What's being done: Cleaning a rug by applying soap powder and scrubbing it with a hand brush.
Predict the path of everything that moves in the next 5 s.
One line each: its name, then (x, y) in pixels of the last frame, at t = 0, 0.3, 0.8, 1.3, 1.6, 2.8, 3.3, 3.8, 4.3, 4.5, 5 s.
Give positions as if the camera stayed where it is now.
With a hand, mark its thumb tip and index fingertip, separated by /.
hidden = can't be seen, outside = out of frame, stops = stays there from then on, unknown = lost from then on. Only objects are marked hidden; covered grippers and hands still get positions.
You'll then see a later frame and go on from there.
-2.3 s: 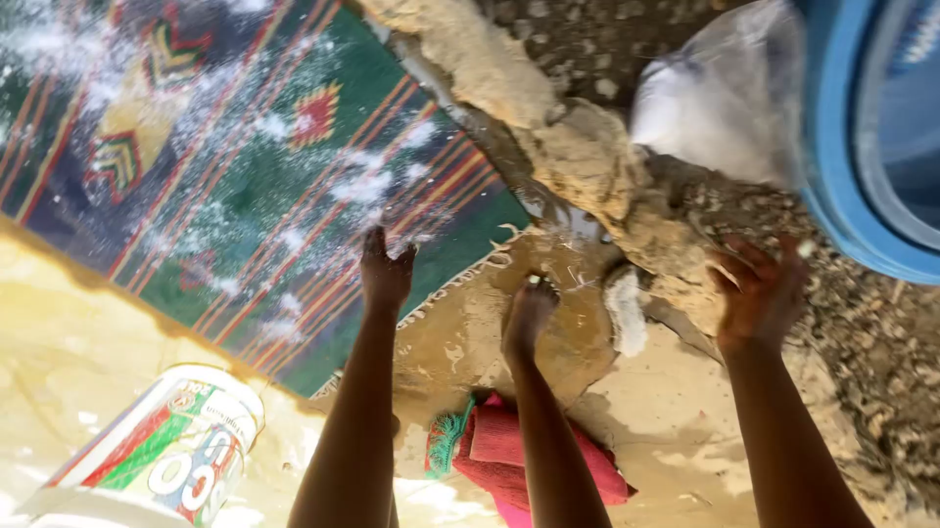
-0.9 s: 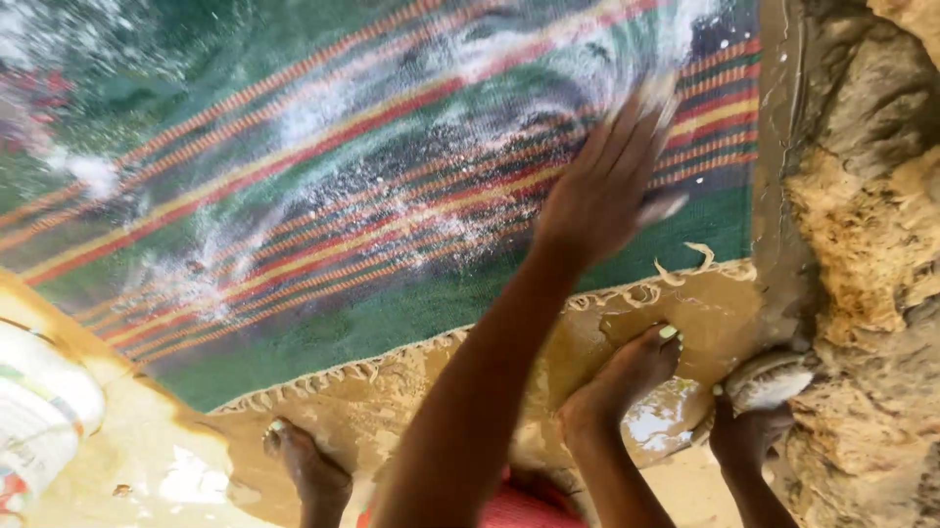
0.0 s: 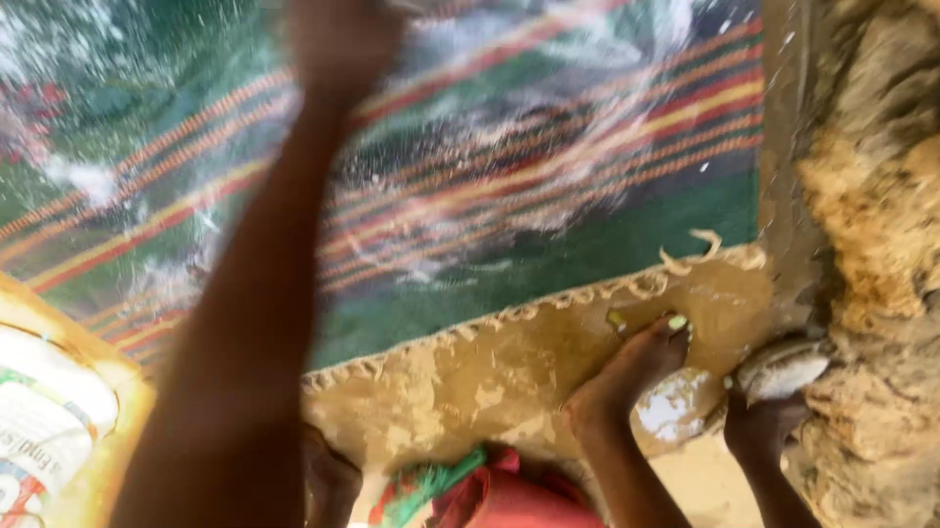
white oval scrub brush: (778, 371) (785, 374) (754, 390) (726, 356) (762, 337) hidden outside outside outside (354, 108) (305, 116)
left hand: outside/(295, 26) (112, 138)/(1, 122) (483, 208)/(440, 115) (215, 261)/(148, 272) (671, 226)/(626, 142) unknown
right hand: (724, 391)/(791, 405) (732, 396)/(794, 401) (736, 417)/(795, 415) (717, 377)/(783, 340) (739, 370)/(809, 323) (576, 179)/(682, 11) (573, 196)/(664, 25) (568, 196)/(647, 27) (488, 224)/(636, 144) (495, 235)/(650, 144) (525, 245)/(645, 144)

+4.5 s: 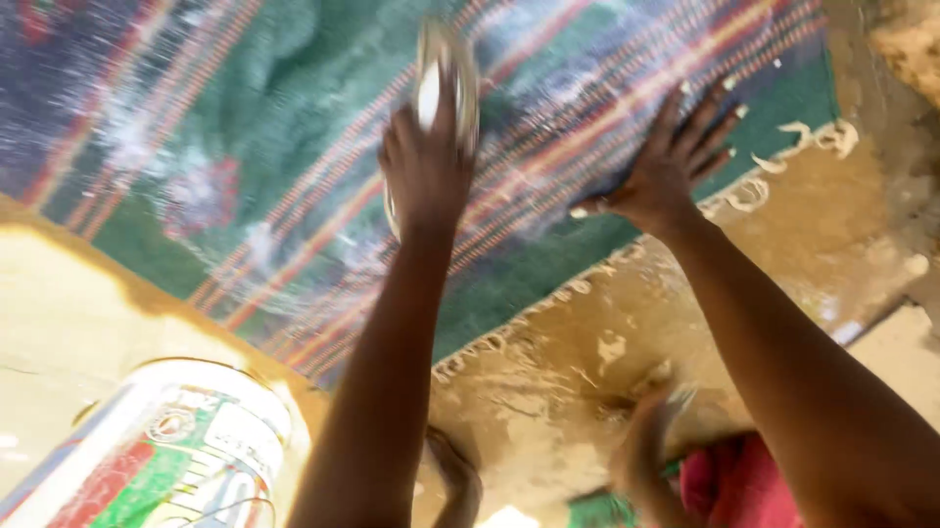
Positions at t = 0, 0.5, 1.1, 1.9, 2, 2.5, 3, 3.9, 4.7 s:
white oval scrub brush: (432, 129) (398, 145) (453, 167) outside (573, 143) (664, 127) outside (608, 23) (552, 263)
left hand: (469, 140)/(439, 69) (433, 116)/(399, 69) (488, 136)/(470, 92) outside (608, 141)/(641, 74) (721, 122)/(762, 77) (658, 10)/outside (642, 37)/outside (590, 264)/(613, 216)
right hand: (564, 204)/(686, 88) (592, 209)/(681, 89) (574, 178)/(656, 144) (585, 173)/(662, 145) (590, 179)/(660, 138) (557, 196)/(598, 165) (581, 180)/(642, 151) (597, 172)/(661, 145) (763, 155)/(765, 103)

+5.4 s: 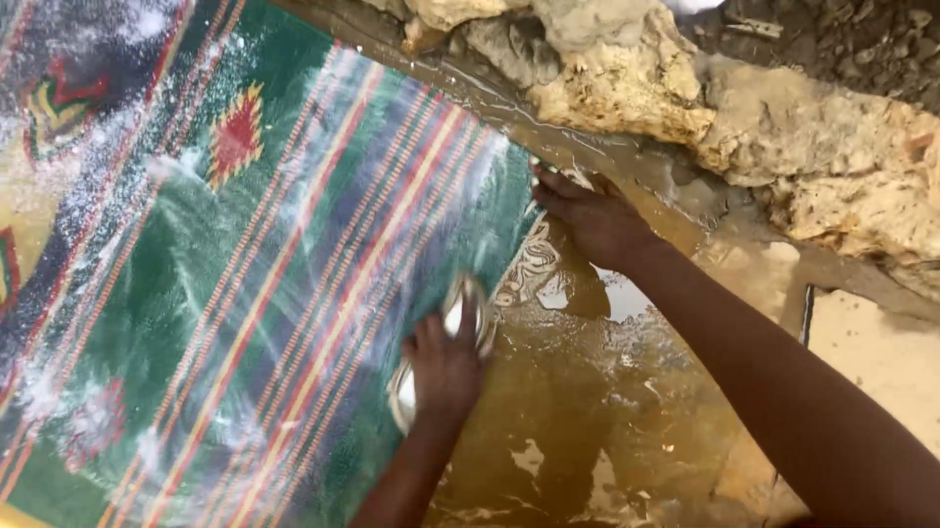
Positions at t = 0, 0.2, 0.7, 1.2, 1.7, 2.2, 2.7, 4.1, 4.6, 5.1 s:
white oval scrub brush: (441, 352) (491, 188) (491, 196) (487, 208) (434, 278) (404, 365) (396, 404) (293, 228) (337, 215) (332, 243)
left hand: (497, 334)/(468, 293) (540, 170)/(514, 125) (536, 211)/(525, 150) (532, 215)/(520, 155) (476, 264)/(452, 228) (445, 342)/(396, 297) (435, 383)/(387, 347) (329, 201)/(264, 170) (382, 196)/(327, 146) (377, 217)/(341, 165)
right hand: (572, 222)/(536, 198) (583, 225)/(549, 207) (589, 246)/(555, 206) (584, 246)/(564, 209) (583, 259)/(564, 212) (590, 254)/(566, 207) (460, 286)/(465, 189) (421, 298)/(467, 182) (423, 300)/(460, 189) (423, 297)/(456, 192)

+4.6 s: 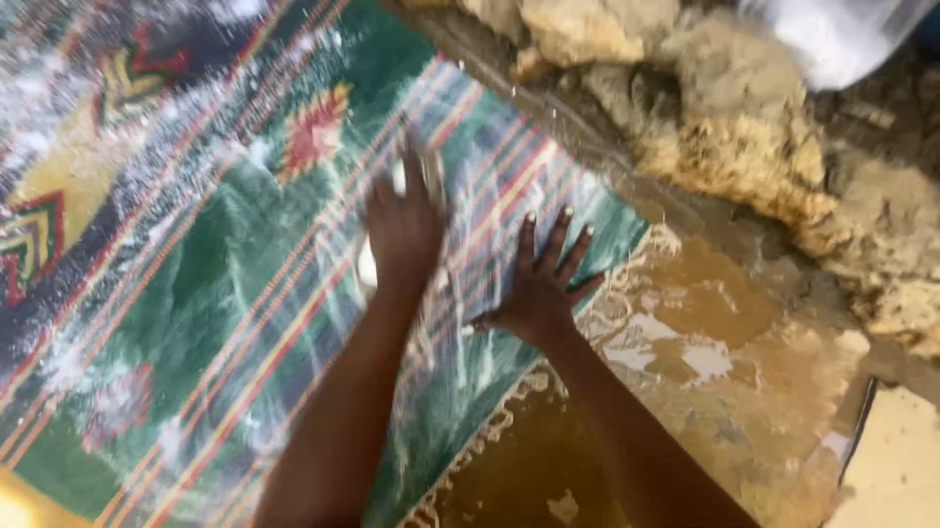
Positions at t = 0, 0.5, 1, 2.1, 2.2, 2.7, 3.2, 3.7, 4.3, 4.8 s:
white oval scrub brush: (399, 217) (391, 246) (404, 111) (397, 311) (367, 216) (340, 342) (353, 342) (388, 400) (319, 397) (361, 388)
left hand: (446, 204)/(405, 145) (440, 226)/(415, 168) (447, 107)/(454, 62) (439, 288)/(379, 240) (421, 212)/(358, 161) (375, 300)/(321, 268) (413, 323)/(407, 307) (424, 352)/(368, 318) (352, 356)/(294, 336) (392, 337)/(340, 310)
right hand: (478, 323)/(536, 215) (477, 319)/(530, 216) (466, 322)/(530, 214) (477, 320)/(529, 216) (477, 320)/(531, 217) (477, 315)/(538, 209) (440, 341)/(493, 230) (482, 318)/(541, 214) (481, 315)/(544, 209) (476, 314)/(547, 208)

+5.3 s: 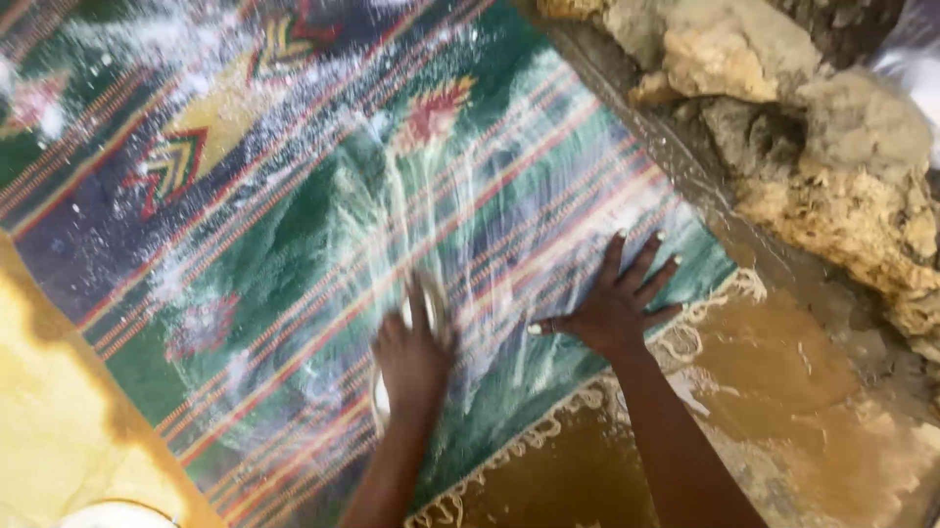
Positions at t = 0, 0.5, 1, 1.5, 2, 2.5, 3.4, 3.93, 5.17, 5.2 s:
white oval scrub brush: (410, 352) (407, 280) (379, 198) (355, 188) (346, 337) (365, 470) (495, 344) (524, 361) (269, 383) (271, 411)
left hand: (450, 299)/(412, 259) (451, 252)/(421, 202) (419, 195)/(378, 148) (396, 175)/(350, 135) (379, 304)/(327, 279) (406, 449)/(359, 412) (543, 330)/(515, 285) (569, 378)/(562, 319) (306, 351)/(241, 324) (311, 378)/(249, 354)
right hand: (535, 319)/(621, 231) (535, 320)/(623, 231) (530, 319)/(622, 228) (536, 315)/(622, 224) (535, 313)/(626, 223) (540, 310)/(633, 222) (566, 308)/(633, 221) (574, 293)/(626, 222) unknown

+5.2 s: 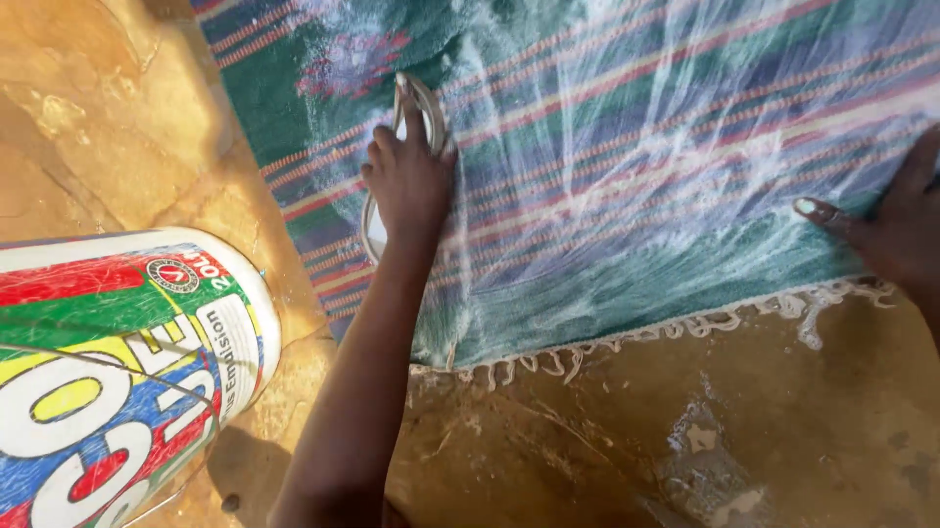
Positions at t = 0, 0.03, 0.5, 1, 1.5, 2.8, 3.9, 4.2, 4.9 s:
white oval scrub brush: (404, 173) (401, 203) (318, 168) (267, 174) (349, 97) (508, 201) (569, 133) (548, 280) (629, 97)
left hand: (450, 155)/(402, 88) (449, 186)/(402, 128) (350, 131)/(293, 93) (293, 139)/(229, 107) (384, 68)/(332, 12) (561, 179)/(520, 116) (629, 119)/(603, 53) (590, 269)/(568, 210) (691, 100)/(683, 28)

